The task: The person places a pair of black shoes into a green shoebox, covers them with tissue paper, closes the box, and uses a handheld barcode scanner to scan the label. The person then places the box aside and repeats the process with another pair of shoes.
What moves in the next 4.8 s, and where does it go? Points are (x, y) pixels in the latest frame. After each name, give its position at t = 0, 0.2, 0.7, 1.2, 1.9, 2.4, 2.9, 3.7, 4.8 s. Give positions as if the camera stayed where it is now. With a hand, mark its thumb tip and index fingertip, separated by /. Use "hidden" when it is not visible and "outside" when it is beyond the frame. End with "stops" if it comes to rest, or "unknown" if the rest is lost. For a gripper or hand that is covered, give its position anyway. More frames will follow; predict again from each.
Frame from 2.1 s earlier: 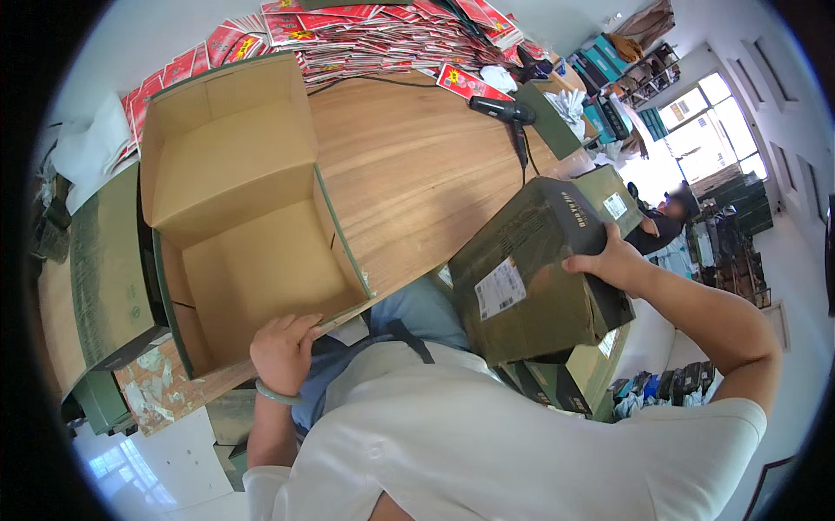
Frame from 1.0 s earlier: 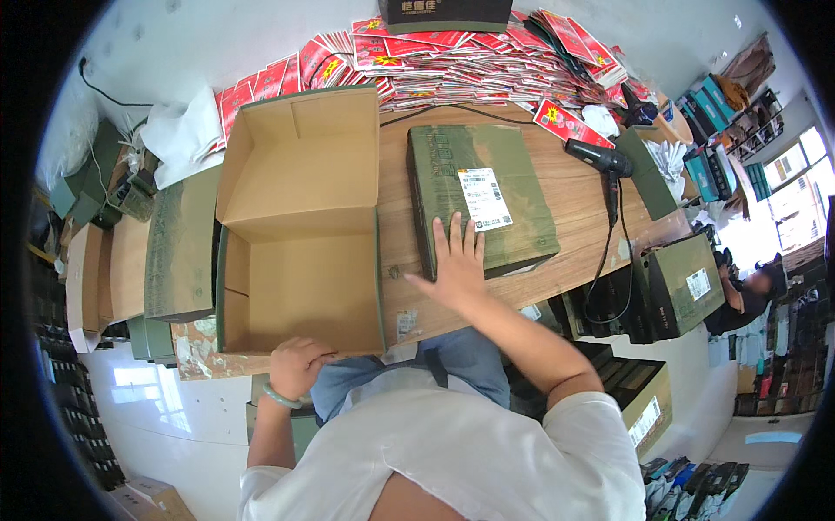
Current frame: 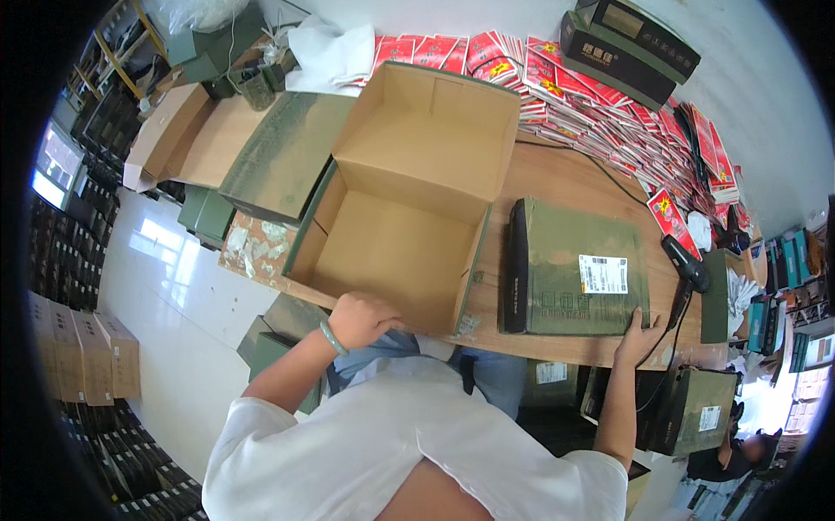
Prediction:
worn green shoebox with shipping label: (574, 270) (571, 267) (578, 271) (578, 271) (578, 271) (578, 271) (574, 273) (537, 247) (537, 247)
clean green and black shoebox: (407, 202) (407, 202) (405, 205) (408, 198) (337, 157) (393, 181) (398, 193) (394, 194) (400, 185)
dusty green and black shoebox: (283, 156) (283, 156) (308, 157) (294, 161) (230, 152) stops
white tissue paper sheet: hidden hidden hidden hidden hidden hidden hidden (574, 232) (609, 206)
left hand: (397, 326)/(397, 317) (347, 282)/(346, 263) (234, 178)/(247, 189) (233, 183)/(235, 192) (245, 215)/(234, 213) (300, 251)/(266, 238) (301, 273)/(267, 260) (301, 276)/(265, 267) (528, 344)/(535, 325)
right hand: (641, 310)/(663, 315) (628, 320)/(654, 318) (461, 291)/(476, 262) (467, 311)/(479, 274) (362, 238)/(392, 205) (421, 289)/(454, 257) (585, 335)/(565, 330) (586, 293)/(605, 263) (658, 166)/(653, 152)

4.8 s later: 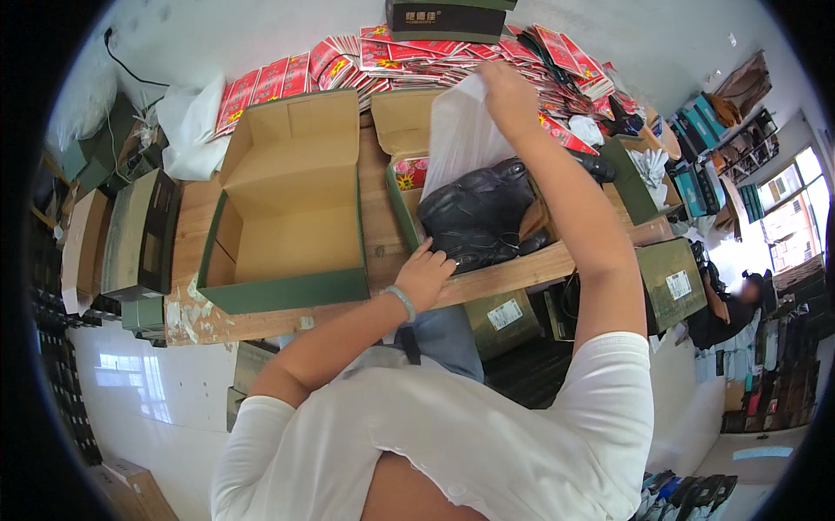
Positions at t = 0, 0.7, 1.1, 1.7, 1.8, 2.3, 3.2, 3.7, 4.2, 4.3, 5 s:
clean green and black shoebox: (290, 202) (290, 202) (290, 202) (290, 202) (290, 202) (290, 202) (298, 210) (303, 208) (313, 213) stops
white tissue paper sheet: (459, 134) (489, 69) (515, 48) (297, 165) (290, 172) (291, 202) (289, 206) (285, 202) (301, 204) (299, 206) (314, 213)
left hand: (451, 290)/(449, 271) (424, 157)/(389, 117) (400, 172)/(406, 142) (212, 249)/(217, 263) (211, 263)/(218, 279) (221, 294)/(226, 308) (268, 304)/(270, 315) (257, 297)/(254, 302) (253, 300)/(248, 299) (252, 295)/(247, 294) (282, 296)/(286, 272)

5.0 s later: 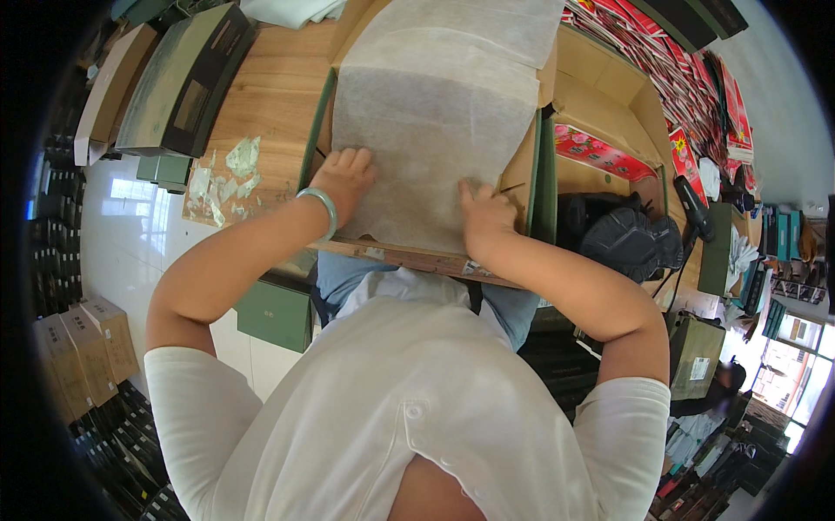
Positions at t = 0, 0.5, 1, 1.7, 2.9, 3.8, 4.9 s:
white tissue paper sheet: (433, 120) (435, 121) (436, 107) (448, 108) (425, 35) stops
black shoe with brown tag: (630, 242) (630, 242) (630, 242) (630, 242) (647, 185) (464, 91) (423, 150)
left hand: (349, 202)/(364, 174) (352, 221)/(393, 187) (380, 196)/(389, 148) (375, 162)/(373, 122) (387, 230)/(383, 201) (375, 152)/(371, 155) (386, 170)/(385, 175)
right hand: (473, 229)/(462, 175) (468, 241)/(436, 189) (456, 187)/(462, 166) (552, 178)/(551, 133) (653, 255)/(697, 164) (511, 82)/(480, 58) (425, 134)/(424, 99)

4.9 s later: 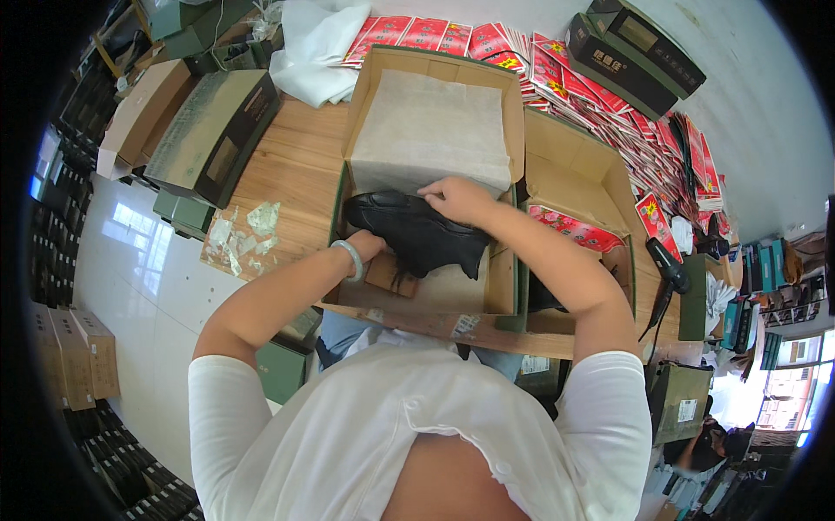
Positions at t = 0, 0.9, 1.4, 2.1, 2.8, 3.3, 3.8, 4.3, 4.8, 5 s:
black shoe with brown tag: (420, 231) (411, 199) (414, 207) (422, 204) (423, 203) (402, 182) (438, 175) (441, 182) (445, 197) (432, 197)
black shoe: (544, 293) (544, 293) (544, 293) (578, 273) (601, 205) (398, 274) (405, 253) (413, 263) (412, 262) (403, 260)
left hand: (387, 245)/(386, 250) (380, 274)/(380, 243) (377, 233)/(411, 204) (380, 232)/(412, 203) (386, 231)/(412, 200) (395, 227)/(405, 196) (362, 199)/(414, 193) (392, 177)/(414, 164) (392, 197)/(410, 179) (393, 207)/(405, 176)
right hand: (422, 217)/(423, 186) (432, 226)/(414, 179) (478, 212)/(473, 181) (582, 281)/(594, 276) (653, 227)/(647, 203) (374, 217)/(391, 234) (382, 201)/(398, 216) (380, 219)/(416, 233) (378, 233)/(398, 232) (421, 237)/(428, 206)

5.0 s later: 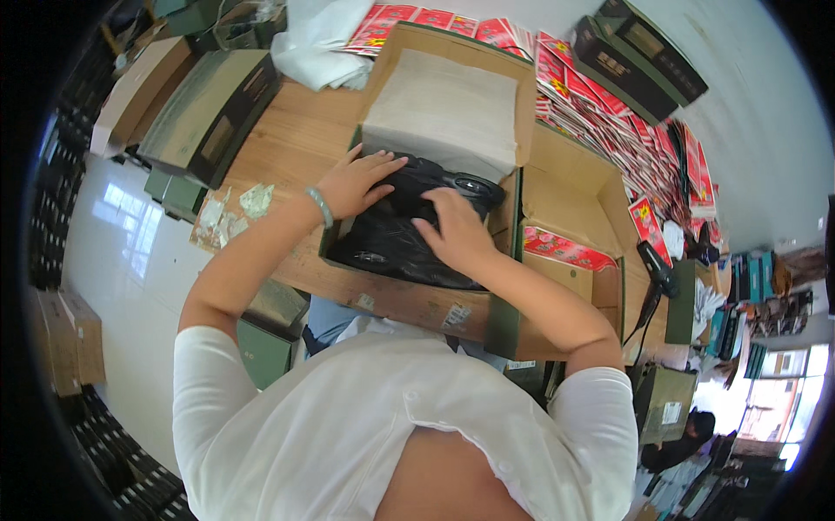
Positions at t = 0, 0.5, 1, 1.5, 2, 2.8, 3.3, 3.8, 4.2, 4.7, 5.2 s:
white tissue paper sheet: (444, 113) (444, 113) (444, 113) (444, 113) (444, 113) (444, 113) (444, 113) (444, 113) (444, 113) (440, 121) (445, 231)
black shoe: (398, 247) (413, 250) (438, 256) stops
red printed packet: (569, 250) (569, 250) (569, 250) (569, 250) (569, 250) (567, 153) (434, 148) (427, 160) (415, 151) (432, 156) (432, 156)
left hand: (391, 193)/(406, 163) (411, 219)/(419, 187) (402, 207)/(402, 178) (397, 222)/(400, 196) (392, 220)/(398, 194) (398, 229)/(403, 206) (398, 227)/(402, 209) (399, 229)/(401, 211) (394, 227)/(399, 209) (392, 221)/(397, 201) (361, 149)/(350, 154)
right hand: (418, 226)/(427, 195) (440, 231)/(462, 192) (530, 298)/(518, 274) (552, 449)/(538, 441) (590, 270)/(595, 259) (603, 191)/(605, 173) (444, 147)/(441, 143) (434, 163)/(423, 157) (434, 146)/(426, 141) (487, 93)/(480, 101) (496, 301)/(466, 304)

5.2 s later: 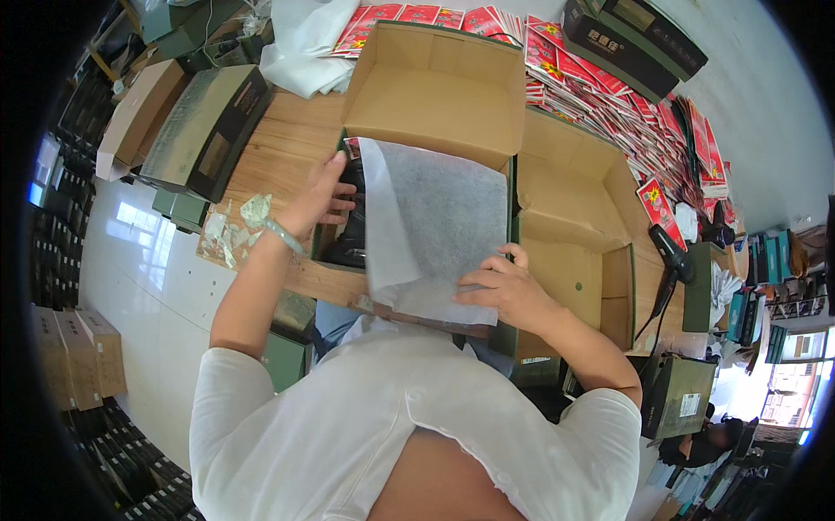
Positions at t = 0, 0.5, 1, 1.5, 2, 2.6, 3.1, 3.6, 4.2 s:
worn green shoebox with shipping label: (574, 244) (574, 244) (574, 244) (574, 244) (574, 244) (574, 244) (579, 242) (607, 242) (609, 254)
clean green and black shoebox: (425, 165) (425, 165) (425, 165) (425, 165) (425, 165) (425, 165) (425, 161) (404, 175) (398, 172)
white tissue paper sheet: (432, 228) (428, 219) (413, 229) (413, 218) stops
left hand: (342, 154)/(337, 159) (368, 164)/(359, 154) (333, 218)/(340, 214) (372, 266)/(369, 250) (364, 301)/(350, 266) (345, 296)/(338, 253) (325, 238)/(312, 193) (300, 239)/(295, 218) (278, 231)/(285, 220)
right hand: (492, 296)/(461, 301) (483, 283)/(460, 273) (494, 295)/(469, 288) (444, 316)/(444, 262) (430, 316)/(439, 279) (456, 309)/(470, 282) (499, 255)/(511, 232) (526, 239)/(545, 224) (505, 153)/(501, 138)

